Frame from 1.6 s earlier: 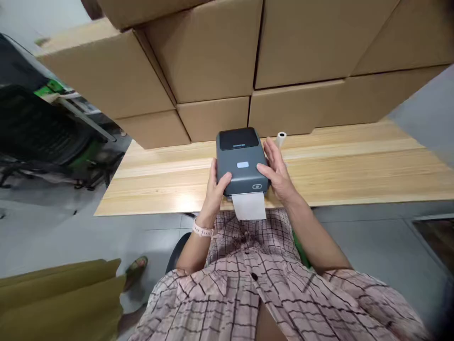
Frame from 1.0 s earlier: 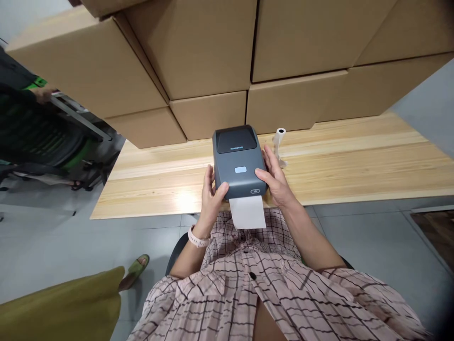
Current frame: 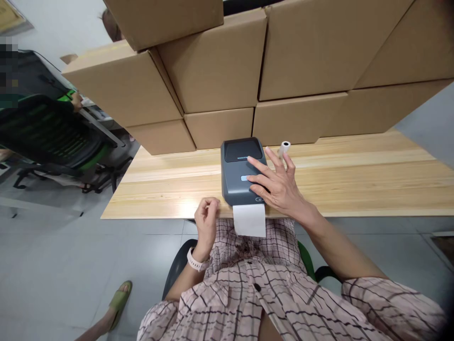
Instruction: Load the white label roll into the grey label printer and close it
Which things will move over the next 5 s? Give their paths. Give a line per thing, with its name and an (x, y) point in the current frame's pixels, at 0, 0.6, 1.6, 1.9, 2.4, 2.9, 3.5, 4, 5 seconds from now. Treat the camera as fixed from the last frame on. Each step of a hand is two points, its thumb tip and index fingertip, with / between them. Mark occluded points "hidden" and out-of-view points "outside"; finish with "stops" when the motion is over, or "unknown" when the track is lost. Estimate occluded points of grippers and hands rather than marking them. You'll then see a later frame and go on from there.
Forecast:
grey label printer: (244, 171) (246, 172) (245, 171) (247, 170) (243, 154) (243, 147) (240, 145) (243, 150) (243, 150)
large white label roll: hidden hidden hidden hidden (242, 167) (242, 165) (243, 155) (353, 164) (312, 158)
left hand: (215, 198)/(219, 204) (227, 193)/(221, 177) (228, 194)/(220, 173) (220, 189)/(218, 167) (228, 166)/(224, 157) (227, 173)/(225, 162) (226, 173)/(228, 165) stops
right hand: (250, 185)/(244, 182) (240, 177)/(241, 175) (273, 188)/(269, 166) (276, 185)/(269, 157) (276, 69)/(249, 80) (239, 163)/(234, 151) (251, 167)/(230, 146) (339, 175)/(344, 150) (278, 155)/(276, 151)

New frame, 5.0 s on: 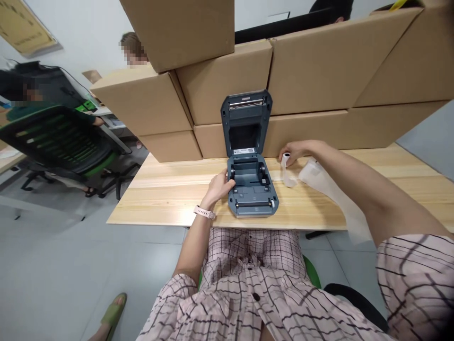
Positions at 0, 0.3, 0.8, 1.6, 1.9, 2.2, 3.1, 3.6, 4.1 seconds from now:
small white label roll: (286, 158) (280, 154) (243, 181) (246, 185) (245, 185) (246, 185) stops
left hand: (232, 182)/(234, 174) (231, 182)/(234, 174) (232, 181)/(234, 173) (234, 179)/(233, 172) (235, 179)/(236, 172) (235, 180)/(235, 172) (249, 201)/(250, 187) (252, 204)/(250, 190) (253, 205)/(256, 192)
right hand: (282, 165)/(280, 161) (282, 166)/(275, 162) (251, 187)/(233, 179) (246, 189)/(237, 179) (247, 196)/(236, 179) (247, 200)/(235, 180) (250, 202)/(235, 183) (251, 202)/(237, 173) (255, 202)/(240, 172)

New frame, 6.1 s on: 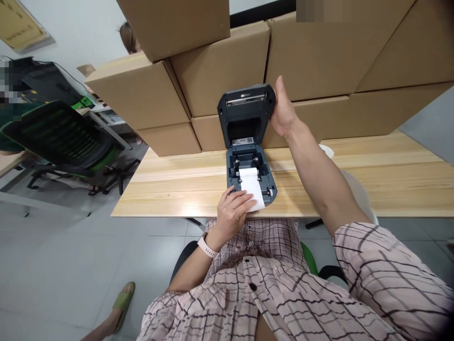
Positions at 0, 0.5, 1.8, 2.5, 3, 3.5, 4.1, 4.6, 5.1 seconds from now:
grey label printer: (247, 153) (249, 172) (249, 172) (250, 169) (249, 160) (248, 154) (250, 165) stops
small white label roll: (248, 175) hidden hidden hidden (248, 175) (248, 175) (247, 172) (293, 164) (288, 175)
left hand: (246, 205)/(257, 203) (234, 204)/(223, 184) (263, 205)/(262, 218) (228, 188)/(226, 173) (234, 167)/(230, 160) (236, 171)/(232, 160) (236, 171)/(228, 150) (232, 172)/(227, 145) (230, 172)/(230, 142)
right hand: (284, 75)/(252, 100) (261, 173)/(265, 148) (263, 183)/(252, 175) (271, 186)/(263, 164) (276, 113)/(270, 85) (268, 120)/(256, 116) (245, 176)/(241, 175) (296, 171)/(285, 162) (291, 180)/(284, 170)

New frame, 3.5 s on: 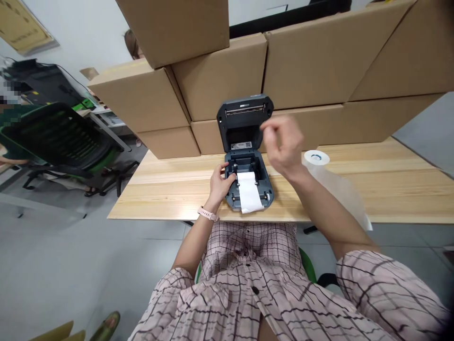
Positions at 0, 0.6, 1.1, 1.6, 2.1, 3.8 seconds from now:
grey label printer: (245, 157) (248, 168) (247, 163) (246, 165) (245, 162) (245, 155)
large white label roll: (316, 161) (316, 161) (316, 161) (316, 161) (316, 161) (298, 148)
small white label roll: (246, 179) (245, 175) (289, 168) (285, 178) stops
left hand: (234, 174)/(230, 163) (234, 174)/(226, 153) (230, 175)/(225, 148) (228, 175)/(228, 145) (229, 176)/(225, 147) (229, 177)/(230, 156)
right hand: (264, 125)/(253, 121) (242, 179)/(239, 177) (292, 175)/(281, 166) (288, 183)/(281, 173) (274, 118)/(257, 110) (288, 163)/(281, 150)

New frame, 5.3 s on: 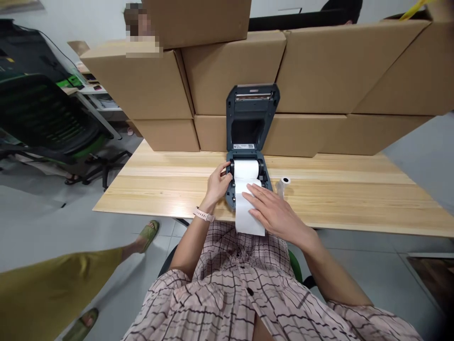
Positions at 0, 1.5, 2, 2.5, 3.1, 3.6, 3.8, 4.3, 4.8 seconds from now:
grey label printer: (248, 152) (251, 169) (249, 176) (250, 175) (251, 176) (248, 175) (250, 175) (251, 176) (255, 165)
left hand: (230, 174)/(231, 162) (243, 200)/(219, 172) (232, 184)/(222, 171) (234, 190)/(222, 176) (256, 228)/(254, 227) (221, 199)/(223, 198) (227, 196)/(224, 180) (223, 194)/(225, 178) (218, 157)/(216, 144)
right hand: (249, 209)/(242, 193) (280, 157)/(262, 146) (269, 190)/(258, 189) (268, 192)/(259, 190) (270, 191)/(258, 186) (249, 187)/(246, 186) (266, 189)/(264, 173) (277, 194)/(271, 176) (275, 143)/(279, 113)

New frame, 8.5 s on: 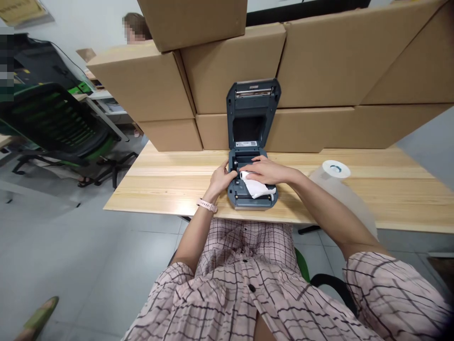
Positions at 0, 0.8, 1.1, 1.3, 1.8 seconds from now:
right hand: (246, 177)/(239, 175) (240, 191)/(237, 159) (248, 175)/(239, 168) (250, 176)/(243, 174) (248, 186)/(245, 177)

